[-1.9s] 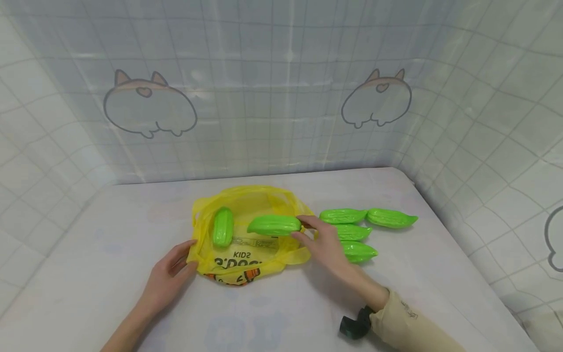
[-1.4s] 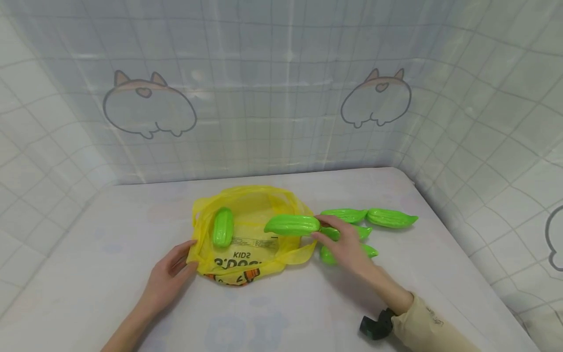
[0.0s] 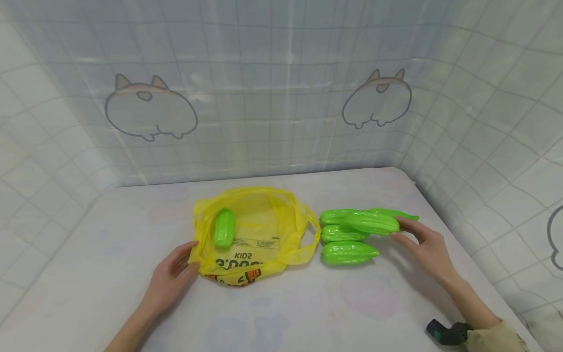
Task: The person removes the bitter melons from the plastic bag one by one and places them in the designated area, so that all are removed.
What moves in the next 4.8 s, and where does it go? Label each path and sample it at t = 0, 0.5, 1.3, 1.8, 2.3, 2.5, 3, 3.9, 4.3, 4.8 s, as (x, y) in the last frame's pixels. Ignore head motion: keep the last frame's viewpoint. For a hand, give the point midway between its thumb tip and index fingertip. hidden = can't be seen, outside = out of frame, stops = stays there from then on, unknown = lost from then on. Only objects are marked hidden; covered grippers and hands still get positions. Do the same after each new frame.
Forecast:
green toy bitter melon: (372, 223) (389, 224) (404, 236) (400, 236) stops
right hand: (388, 230) (407, 230) (422, 238) (417, 237) (414, 237) (413, 236) (413, 236) (412, 236) (410, 236) (416, 230)

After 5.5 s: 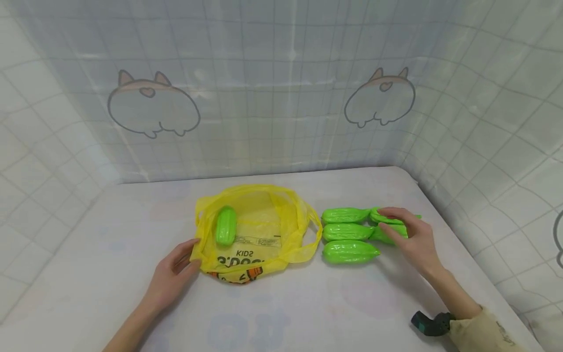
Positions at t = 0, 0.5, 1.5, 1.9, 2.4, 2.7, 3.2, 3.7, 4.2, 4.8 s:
right hand: (377, 222) (333, 230) (268, 240) (244, 243) (225, 240) (217, 237) (215, 237) (216, 238) (219, 237) (213, 233)

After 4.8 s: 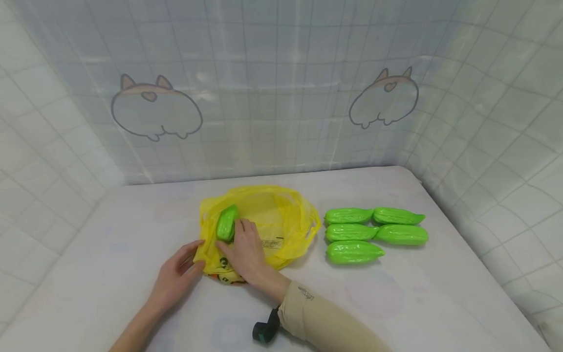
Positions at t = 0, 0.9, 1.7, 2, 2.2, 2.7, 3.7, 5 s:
green toy bitter melon: (227, 224) (228, 222) (233, 222) (234, 223) (237, 224) (238, 229) (259, 237) (295, 237)
right hand: (217, 232) (221, 230) (226, 230) (230, 231) (233, 232) (237, 235) (263, 242) (303, 240)

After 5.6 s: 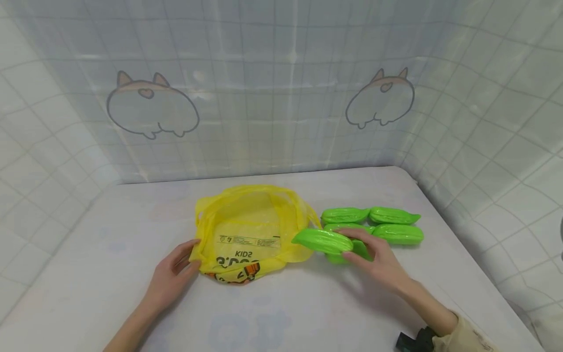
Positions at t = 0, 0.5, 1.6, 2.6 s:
green toy bitter melon: (324, 242) (352, 243) (412, 248) hidden
right hand: (334, 244) (364, 246) (428, 248) unknown

